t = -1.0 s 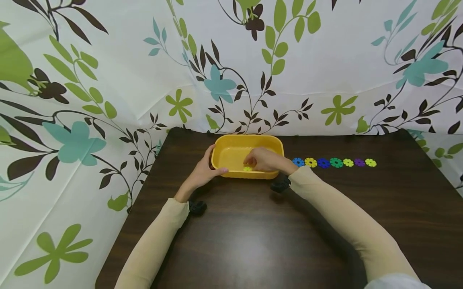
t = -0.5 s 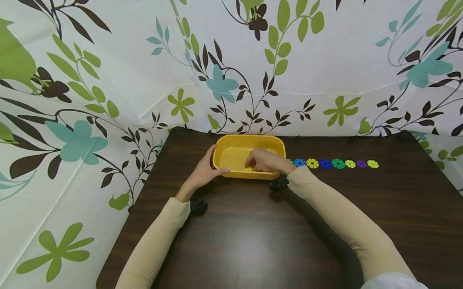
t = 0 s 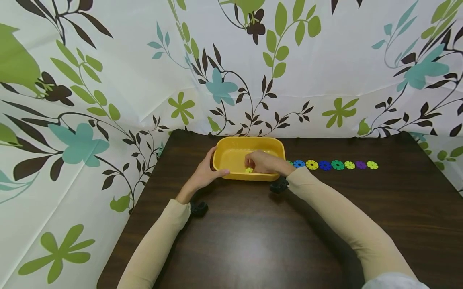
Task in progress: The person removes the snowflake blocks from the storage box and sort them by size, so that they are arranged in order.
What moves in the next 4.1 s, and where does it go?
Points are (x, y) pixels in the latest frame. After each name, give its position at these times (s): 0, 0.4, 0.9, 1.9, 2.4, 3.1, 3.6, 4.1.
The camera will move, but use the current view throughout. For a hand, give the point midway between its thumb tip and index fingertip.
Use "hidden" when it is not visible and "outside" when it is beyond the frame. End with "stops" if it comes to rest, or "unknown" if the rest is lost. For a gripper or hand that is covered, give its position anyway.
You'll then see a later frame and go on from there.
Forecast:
yellow-green snowflake block: (249, 170) (249, 171) (250, 171) (252, 167) (259, 161) (292, 157) (323, 158) (353, 162)
right hand: (249, 172) (249, 173) (249, 172) (249, 170) (256, 164) (291, 158) (324, 160) (355, 162)

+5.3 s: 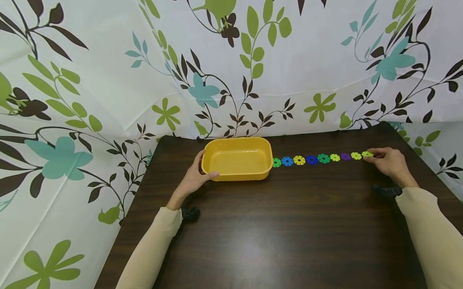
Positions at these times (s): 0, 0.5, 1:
right hand: (373, 154) (373, 153) (369, 145)

